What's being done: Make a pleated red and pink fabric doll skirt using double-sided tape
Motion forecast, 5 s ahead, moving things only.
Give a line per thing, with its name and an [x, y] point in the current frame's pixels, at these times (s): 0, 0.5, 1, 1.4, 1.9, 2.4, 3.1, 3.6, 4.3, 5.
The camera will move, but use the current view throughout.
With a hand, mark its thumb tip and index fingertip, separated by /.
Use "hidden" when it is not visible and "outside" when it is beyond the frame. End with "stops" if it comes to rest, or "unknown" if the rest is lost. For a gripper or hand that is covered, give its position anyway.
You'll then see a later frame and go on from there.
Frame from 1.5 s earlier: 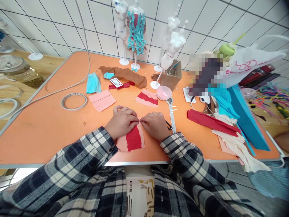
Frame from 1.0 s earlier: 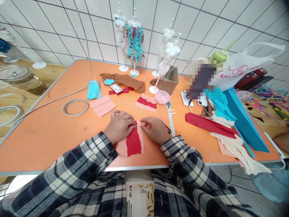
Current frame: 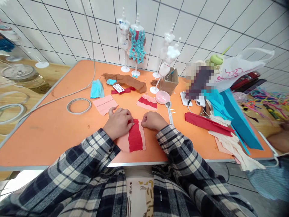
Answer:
pink fabric panel with wide red stripe: [134, 136] [133, 136] [133, 136] [137, 138] [135, 129] [135, 119] stops
small white double-sided tape strip: hidden hidden hidden hidden hidden hidden hidden [170, 109] [141, 123] [139, 122]
left hand: [133, 122]/[131, 124] [126, 123]/[124, 124] [119, 122]/[117, 123] [136, 131]/[141, 125] [136, 124]/[138, 118] [139, 125]/[136, 109] [134, 118]/[134, 112] [135, 117]/[137, 116] [140, 123]/[138, 125] [136, 121]/[137, 122]
right hand: [143, 124]/[144, 124] [143, 124]/[143, 123] [143, 124]/[143, 122] [141, 123]/[143, 121] [152, 124]/[144, 122] [180, 115]/[177, 114] [173, 112]/[170, 111] [171, 111]/[169, 110] [142, 129]/[139, 132] [141, 121]/[141, 119]

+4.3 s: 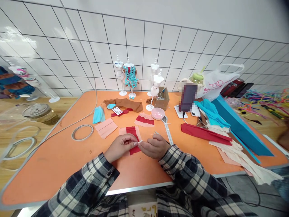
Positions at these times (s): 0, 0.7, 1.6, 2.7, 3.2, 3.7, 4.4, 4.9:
small white double-sided tape strip: [140, 142] [139, 141] [138, 141] [143, 132] hidden hidden hidden hidden
small white double-sided tape strip: hidden hidden hidden hidden [170, 131] [163, 122] [133, 138] [133, 137]
left hand: [138, 142]/[137, 145] [135, 141]/[136, 141] [134, 142]/[137, 143] [141, 147]/[143, 132] [133, 137]/[136, 130] [136, 138]/[137, 139] [135, 138]/[135, 141] [134, 138]/[134, 142]
right hand: [142, 148]/[139, 151] [140, 140]/[140, 138] [138, 142]/[139, 141] [143, 132]/[151, 119] [170, 131]/[174, 123] [162, 127]/[161, 116] [141, 145]/[133, 139] [140, 144]/[133, 138]

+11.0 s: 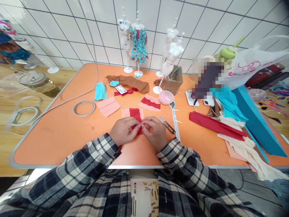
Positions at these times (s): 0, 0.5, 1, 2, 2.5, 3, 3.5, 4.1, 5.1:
left hand: [140, 126]/[140, 127] [139, 126]/[140, 127] [139, 127]/[141, 128] [140, 126]/[141, 129] [140, 125]/[139, 127] [140, 125]/[142, 125] [138, 126]/[140, 128] [139, 126]/[142, 128] [136, 121]/[141, 112]
right hand: [143, 125]/[140, 125] [144, 126]/[140, 125] [144, 125]/[141, 124] [144, 126]/[141, 126] [145, 123]/[144, 123] [144, 125]/[142, 125] [143, 125]/[141, 125] [144, 124]/[143, 123] [170, 93]/[169, 93]

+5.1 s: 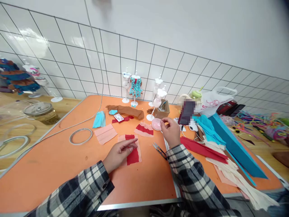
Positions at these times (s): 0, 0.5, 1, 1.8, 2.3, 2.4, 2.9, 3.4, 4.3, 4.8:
left hand: [134, 148]/[138, 140] [130, 141]/[132, 149] [127, 138]/[131, 148] [131, 144]/[128, 151] [125, 143]/[134, 144] [127, 146]/[136, 145] [125, 148]/[138, 147] [135, 149]/[137, 146] [131, 147]/[131, 147] [130, 147]/[129, 147]
right hand: [162, 122]/[161, 122] [163, 107]/[162, 109] [166, 110]/[163, 108] [142, 140]/[138, 136] [140, 147]/[137, 138] [139, 147]/[137, 140] [137, 147]/[136, 145] [145, 137]/[140, 137] [141, 144]/[140, 129] [142, 144]/[139, 130]

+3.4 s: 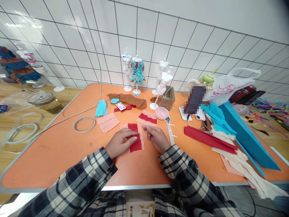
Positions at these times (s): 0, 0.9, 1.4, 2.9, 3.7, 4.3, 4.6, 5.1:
pink fabric panel with wide red stripe: [134, 138] [136, 142] [137, 142] [135, 141] [136, 142] [133, 144] [133, 145] [130, 148]
left hand: [136, 137]/[139, 135] [133, 135]/[133, 135] [132, 135]/[131, 135] [125, 134]/[125, 134] [133, 136]/[137, 135] [137, 135]/[137, 135] [135, 135]/[135, 136] [135, 137]/[134, 138]
right hand: [147, 126]/[142, 126] [143, 133]/[142, 117] [144, 132]/[141, 119] [145, 131]/[142, 120] [142, 132]/[143, 117] [142, 134]/[139, 125] [142, 135]/[138, 127] [138, 137]/[137, 125]

